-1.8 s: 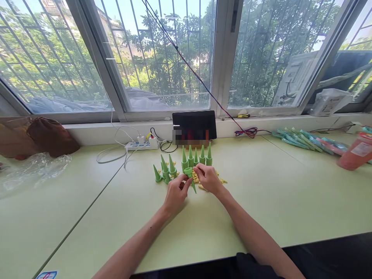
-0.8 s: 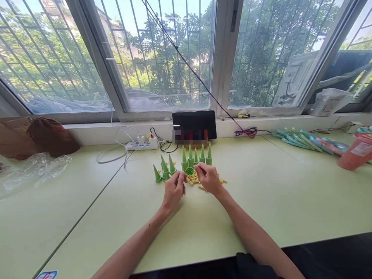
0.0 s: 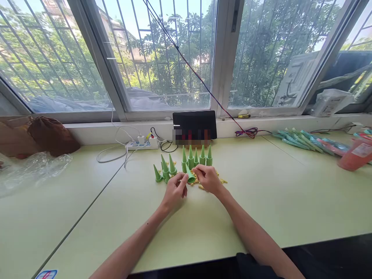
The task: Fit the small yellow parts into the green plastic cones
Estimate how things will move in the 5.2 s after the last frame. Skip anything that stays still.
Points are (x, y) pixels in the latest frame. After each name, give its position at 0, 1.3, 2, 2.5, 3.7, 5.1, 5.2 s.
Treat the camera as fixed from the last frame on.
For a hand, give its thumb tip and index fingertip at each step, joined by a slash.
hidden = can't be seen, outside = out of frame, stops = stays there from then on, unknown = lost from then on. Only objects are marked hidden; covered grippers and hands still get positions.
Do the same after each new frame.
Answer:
left hand: (189, 176)/(189, 183) (192, 179)/(193, 173) (185, 172)/(189, 186) (188, 173)/(195, 185) (193, 180)/(189, 185) (189, 176)/(192, 185) (190, 177)/(192, 186)

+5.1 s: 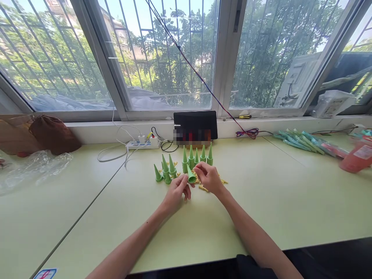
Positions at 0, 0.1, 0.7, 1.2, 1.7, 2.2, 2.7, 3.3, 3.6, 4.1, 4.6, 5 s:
left hand: (189, 176)/(192, 186) (190, 177)/(193, 186) (193, 180)/(193, 178) (191, 179)/(195, 174) (186, 174)/(189, 182) (187, 174)/(192, 187) (191, 177)/(190, 188) (195, 182)/(191, 185) (194, 182)/(192, 184) (192, 179)/(189, 185) (186, 172)/(189, 185) (187, 173)/(191, 186)

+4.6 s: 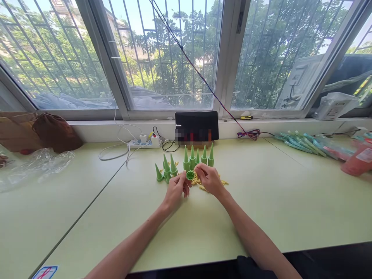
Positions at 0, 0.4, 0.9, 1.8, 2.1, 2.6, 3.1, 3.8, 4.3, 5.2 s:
left hand: (187, 172)/(190, 185) (188, 173)/(191, 186) (187, 174)/(192, 186) (191, 177)/(193, 180) (191, 178)/(192, 175) (193, 179)/(193, 178) (194, 180)/(196, 174) (192, 176)/(192, 190) (194, 180)/(191, 189) (192, 178)/(192, 177)

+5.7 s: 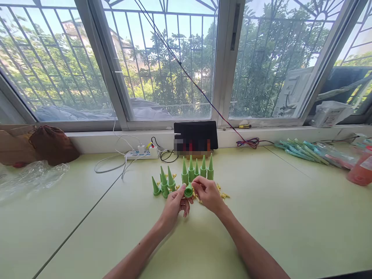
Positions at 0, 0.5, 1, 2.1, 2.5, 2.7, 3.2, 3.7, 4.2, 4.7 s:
green plastic cone: (188, 191) (189, 187) (190, 190) (189, 189) (191, 187) (195, 184) (191, 190) (189, 187) (194, 183) (190, 192)
left hand: (185, 186)/(191, 200) (193, 194)/(193, 196) (190, 194)/(196, 186) (192, 193)/(190, 201) (190, 191)/(193, 185) (187, 186)/(190, 191) (189, 188)/(191, 201) (192, 194)/(190, 200) (191, 189)/(190, 186) (190, 188)/(193, 202)
right hand: (193, 183)/(194, 190) (194, 181)/(196, 188) (193, 181)/(195, 189) (193, 182)/(196, 187) (195, 179)/(197, 186) (200, 176)/(201, 183) (193, 183)/(195, 187) (194, 182)/(197, 189) (199, 177)/(199, 183) (193, 183)/(194, 188)

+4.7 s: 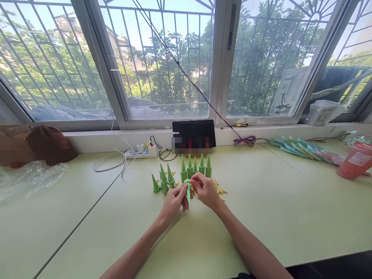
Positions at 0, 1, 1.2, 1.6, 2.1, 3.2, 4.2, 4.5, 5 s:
left hand: (188, 185)/(191, 198) (192, 192)/(193, 196) (191, 189)/(194, 187) (187, 183)/(191, 194) (191, 190)/(191, 197) (191, 189)/(189, 198) (190, 190)/(191, 189) (187, 183)/(191, 191) (185, 183)/(191, 195)

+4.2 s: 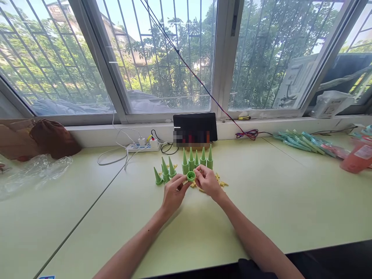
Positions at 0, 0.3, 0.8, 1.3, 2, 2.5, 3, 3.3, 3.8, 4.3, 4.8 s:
left hand: (192, 182)/(192, 182) (188, 176)/(192, 183) (187, 175)/(193, 187) (192, 182)/(192, 187) stops
right hand: (194, 170)/(197, 176) (197, 169)/(197, 175) (193, 173)/(195, 177) (195, 172)/(196, 178) (191, 173)/(193, 178) (187, 184)/(191, 183) (188, 185)/(193, 186) stops

